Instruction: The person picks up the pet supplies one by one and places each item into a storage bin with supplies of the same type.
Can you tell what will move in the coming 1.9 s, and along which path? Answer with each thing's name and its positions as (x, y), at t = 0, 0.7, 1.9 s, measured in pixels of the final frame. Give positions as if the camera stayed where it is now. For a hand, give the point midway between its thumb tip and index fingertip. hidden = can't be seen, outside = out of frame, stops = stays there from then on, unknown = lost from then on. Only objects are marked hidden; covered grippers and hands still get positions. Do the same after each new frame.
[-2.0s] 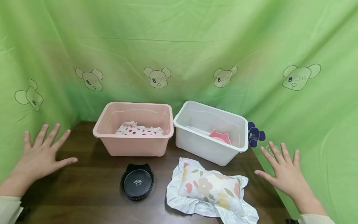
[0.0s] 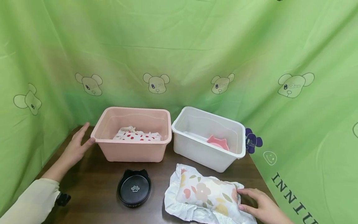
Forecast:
floral pillow with white ruffle: (208, 194) (206, 193) (206, 184)
left hand: (101, 129) (106, 131) (109, 130)
right hand: (247, 198) (241, 199) (246, 190)

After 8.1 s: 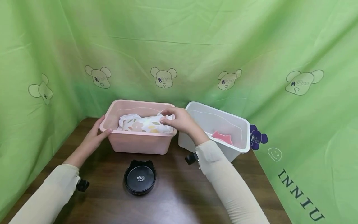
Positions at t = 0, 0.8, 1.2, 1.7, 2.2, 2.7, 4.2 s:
black pet bowl with paw print: (140, 178) (140, 178) (140, 178) (140, 178) (140, 178) (141, 178) (162, 169)
right hand: (170, 118) (173, 141) (169, 152) (162, 161) (158, 164) (159, 163) (172, 151)

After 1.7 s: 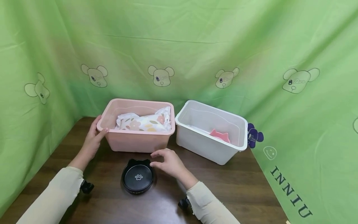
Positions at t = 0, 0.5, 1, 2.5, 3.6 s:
black pet bowl with paw print: (138, 177) (138, 177) (138, 177) (159, 168) (176, 148)
right hand: (160, 160) (156, 163) (157, 162) (170, 150) (185, 132)

